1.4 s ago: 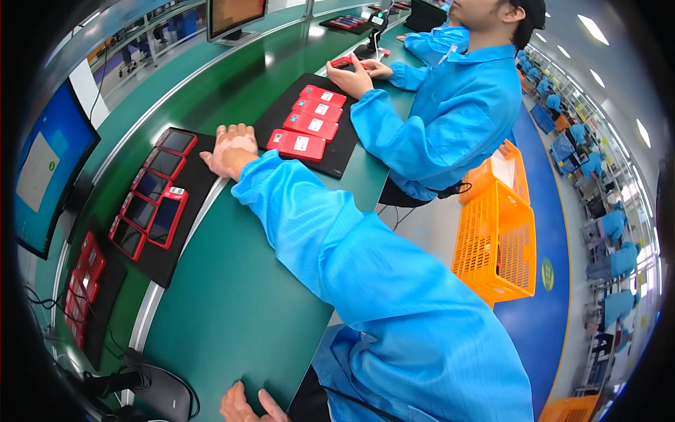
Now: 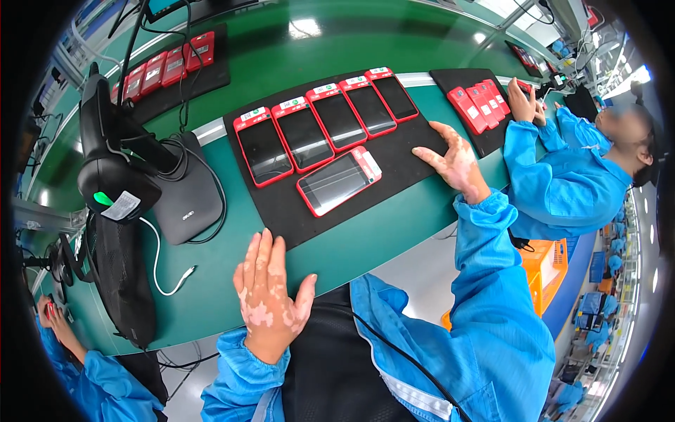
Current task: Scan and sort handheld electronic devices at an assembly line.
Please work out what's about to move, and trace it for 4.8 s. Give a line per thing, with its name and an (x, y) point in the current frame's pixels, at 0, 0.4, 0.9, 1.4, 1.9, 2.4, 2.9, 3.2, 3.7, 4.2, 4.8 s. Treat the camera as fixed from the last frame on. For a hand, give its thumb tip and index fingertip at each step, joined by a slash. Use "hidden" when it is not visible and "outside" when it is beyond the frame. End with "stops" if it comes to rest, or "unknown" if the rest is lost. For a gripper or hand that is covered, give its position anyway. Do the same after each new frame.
red handheld device: (339, 181) (338, 179) (323, 185) (277, 200) (264, 214) (245, 205) (220, 201) (199, 201) (197, 205) (197, 212) (215, 247)
white USB cable: (157, 272) (157, 272) (158, 259) (138, 297) (154, 272) (136, 263) (130, 245) hidden hidden hidden (151, 223)
left hand: (298, 279)/(281, 241) (201, 292)/(178, 271) (205, 284)/(202, 277) (242, 276)/(241, 269) (237, 274)/(240, 276) (208, 263)/(233, 262) (185, 235)/(219, 234) (183, 243)/(172, 205) (184, 243)/(153, 203) (183, 244)/(155, 212) (211, 313)/(201, 266)
right hand: (414, 153)/(433, 126) (362, 182)/(394, 150) (326, 195)/(355, 142) (285, 203)/(283, 141) (266, 236)/(283, 149) (245, 222)/(254, 145) (217, 225)/(220, 149) (203, 204)/(201, 176) (216, 221)/(189, 169) (209, 228)/(186, 179) (213, 230)/(218, 186)

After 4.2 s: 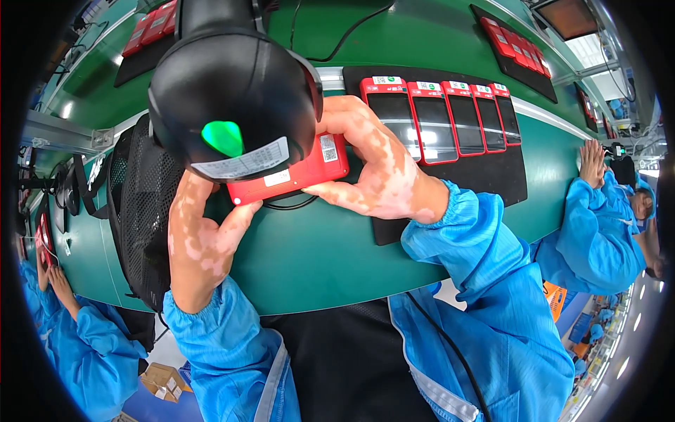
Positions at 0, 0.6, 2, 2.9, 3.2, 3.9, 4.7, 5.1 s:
red handheld device: (288, 171) (308, 221) (335, 229) (336, 230) (337, 229) (331, 226) (494, 203) (420, 217)
white USB cable: hidden (226, 221) (268, 211) (268, 213) (268, 214) (246, 209) (252, 199) (241, 208)
left hand: (255, 205)/(227, 156) (299, 309)/(274, 237) (332, 294)/(301, 235) (333, 294)/(301, 237) (334, 294)/(302, 237) (290, 268)/(293, 255) (291, 251)/(296, 239) (290, 263)/(291, 249)
right hand: (308, 197)/(302, 128) (332, 209)/(338, 150) (361, 230)/(367, 180) (362, 231)/(364, 182) (362, 232)/(365, 182) (370, 227)/(369, 180) (496, 210)/(510, 184) (423, 252)/(436, 208)

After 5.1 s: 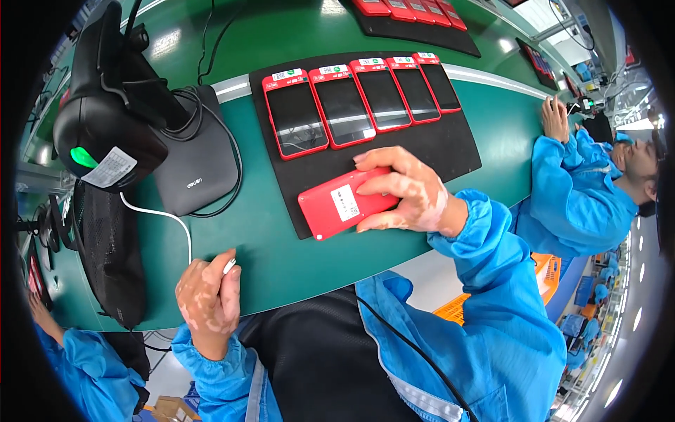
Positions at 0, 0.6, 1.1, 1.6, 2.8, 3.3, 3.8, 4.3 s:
red handheld device: (294, 114) (298, 122) (259, 139) (249, 142) (248, 170) (279, 167) (275, 169) (261, 181)
white USB cable: (174, 218) (171, 211) (181, 188) (176, 186) (174, 193) (196, 190) (194, 191) (183, 198)
left hand: (232, 267)/(226, 252) (230, 261)/(228, 246) (229, 226)/(222, 203) (221, 215)/(218, 206) (241, 226)/(207, 188) (275, 213)/(242, 190) (274, 216)/(240, 188) (258, 229)/(234, 197)
right hand: (362, 238)/(363, 190) (261, 120)/(288, 69) (255, 93)/(258, 90) (231, 123)/(267, 96) (247, 164)/(252, 105) (288, 163)/(290, 124) (283, 162)/(285, 124) (260, 187)/(265, 144)

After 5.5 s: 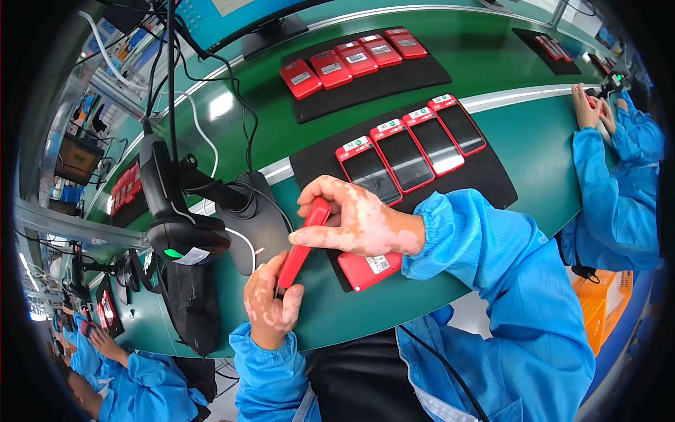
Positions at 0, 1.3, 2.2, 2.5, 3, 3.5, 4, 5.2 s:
red handheld device: (303, 243) (319, 197) stops
red handheld device: (368, 171) (368, 171) (364, 179) (322, 169) (300, 204) (288, 211) (267, 241) (318, 207)
white USB cable: (248, 243) (258, 247) (257, 245) (250, 243) (248, 241) (244, 242) hidden (218, 263)
left hand: (305, 283)/(283, 257) (307, 262)/(299, 243) (303, 265)/(297, 245) (282, 260)/(274, 242) (275, 255)/(274, 245) (277, 258)/(268, 249) (263, 272)/(232, 242) (312, 260)/(300, 242)
right hand: (296, 242)/(307, 208) (320, 188)/(319, 150) (346, 179)/(349, 114) (333, 120)/(311, 114) (300, 155)/(291, 150) (290, 177)/(290, 162) (294, 254)/(271, 220) (318, 163)/(324, 164)

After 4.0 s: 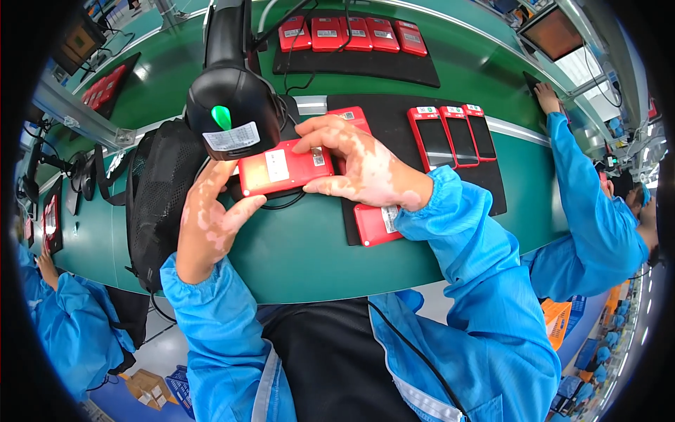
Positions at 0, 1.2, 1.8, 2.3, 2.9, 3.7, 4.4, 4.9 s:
red handheld device: (285, 168) (370, 148) (364, 153) (365, 152) (367, 153) (359, 157) (425, 129) (409, 142)
white USB cable: hidden (215, 177) (217, 179) (220, 175) (222, 178) (219, 178) (235, 178) (234, 186)
left hand: (264, 202)/(241, 158) (319, 204)/(314, 182) (315, 203)/(313, 188) (324, 201)/(319, 182) (320, 205)/(316, 185) (315, 205)/(312, 194) (313, 202)/(314, 189) (329, 190)/(331, 173)
right hand: (309, 191)/(299, 147) (374, 109)/(367, 115) (368, 110)/(361, 118) (374, 107)/(363, 114) (373, 110)/(361, 119) (357, 124)/(352, 119) (397, 98)/(391, 95) (382, 105)/(394, 88)

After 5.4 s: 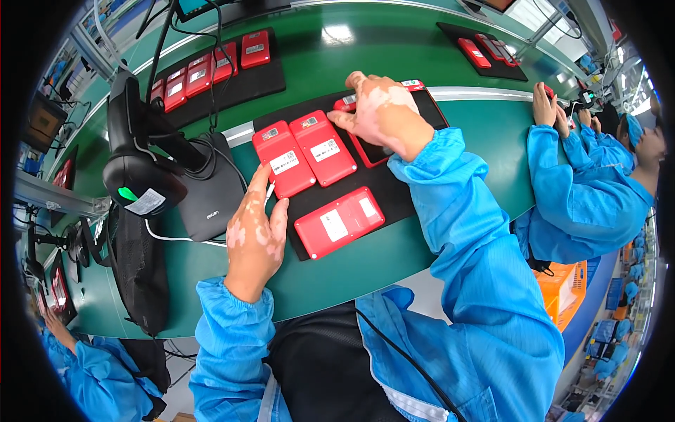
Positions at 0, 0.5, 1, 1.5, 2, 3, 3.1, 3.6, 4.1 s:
red handheld device: (364, 137) (297, 137) (272, 151) (227, 203) (214, 210) (213, 206) (217, 209) (250, 204) (251, 204)
white USB cable: (185, 239) (173, 232) (197, 217) hidden hidden hidden hidden (189, 241) (185, 241)
left hand: (281, 201)/(265, 164) (263, 208)/(260, 188) (257, 214)/(251, 201) (225, 247)/(202, 201) (210, 250)/(180, 209) (207, 245)/(180, 201) (212, 257)/(186, 208) (271, 246)/(248, 212) (269, 246)/(244, 213)
right hand: (334, 116)/(356, 91) (303, 80)/(297, 96) (281, 107)/(292, 110) (247, 209)/(241, 158) (254, 226)/(226, 168) (249, 218)/(222, 169) (247, 216)/(229, 160) (242, 201)/(241, 158) (242, 203)/(240, 160)

